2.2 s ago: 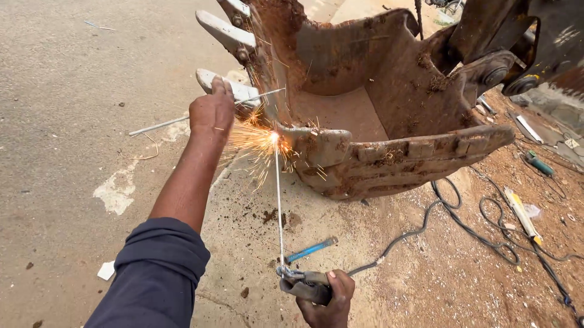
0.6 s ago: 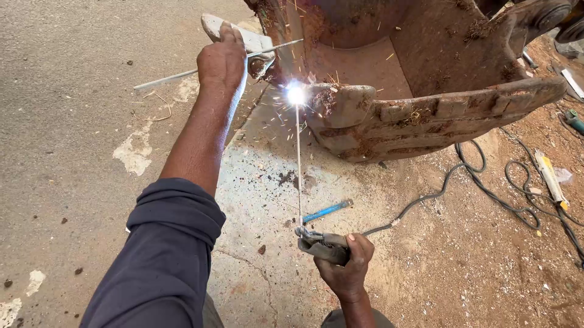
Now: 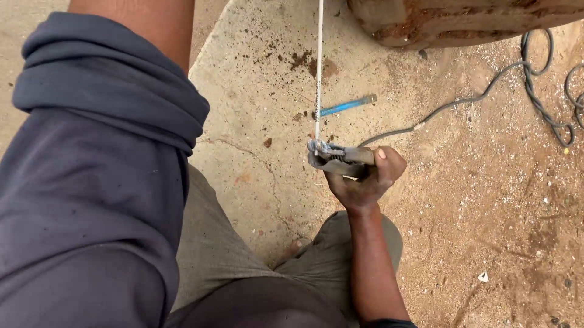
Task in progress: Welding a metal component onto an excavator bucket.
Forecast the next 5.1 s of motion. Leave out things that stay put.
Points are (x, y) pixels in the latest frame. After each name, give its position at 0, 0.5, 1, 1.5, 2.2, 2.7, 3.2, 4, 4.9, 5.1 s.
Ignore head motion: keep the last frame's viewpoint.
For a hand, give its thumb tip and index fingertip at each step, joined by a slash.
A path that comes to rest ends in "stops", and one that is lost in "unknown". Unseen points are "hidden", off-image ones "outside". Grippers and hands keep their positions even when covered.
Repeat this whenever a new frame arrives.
electrode holder with clamped welding rod: (341, 160) (336, 157) (342, 155) (339, 155) (343, 155) (343, 154) (340, 150) (345, 150) (342, 145) (343, 144)
left hand: (231, 1)/outside outside outside outside outside outside outside outside outside outside
right hand: (326, 158)/(379, 157) (325, 155)/(372, 154) (333, 154)/(377, 150) (330, 154)/(374, 150) (336, 154)/(379, 150) (331, 151)/(376, 149) (330, 149)/(376, 145) (338, 148)/(381, 144) (331, 144)/(377, 139) (330, 145)/(378, 138)

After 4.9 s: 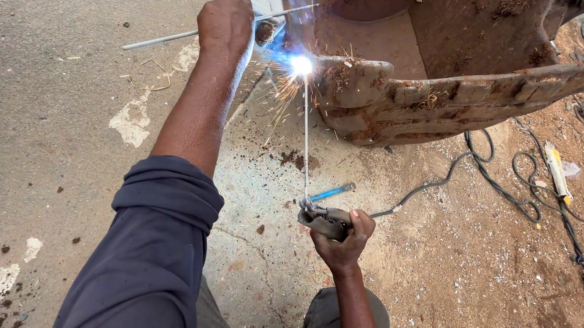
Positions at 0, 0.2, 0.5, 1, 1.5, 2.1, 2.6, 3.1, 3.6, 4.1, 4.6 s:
electrode holder with clamped welding rod: (326, 222) (326, 221) (327, 221) (329, 220) (325, 219) (325, 216) (327, 216) (323, 212) (326, 212) (327, 213) (322, 208)
right hand: (317, 222)/(353, 215) (316, 223)/(353, 214) (316, 223)/(354, 215) (323, 221)/(355, 214) (316, 219)/(352, 211) (317, 217)/(353, 209) (321, 218)/(354, 210) (316, 215)/(349, 205) (319, 215)/(352, 206) (320, 216)/(354, 206) (316, 212)/(349, 201)

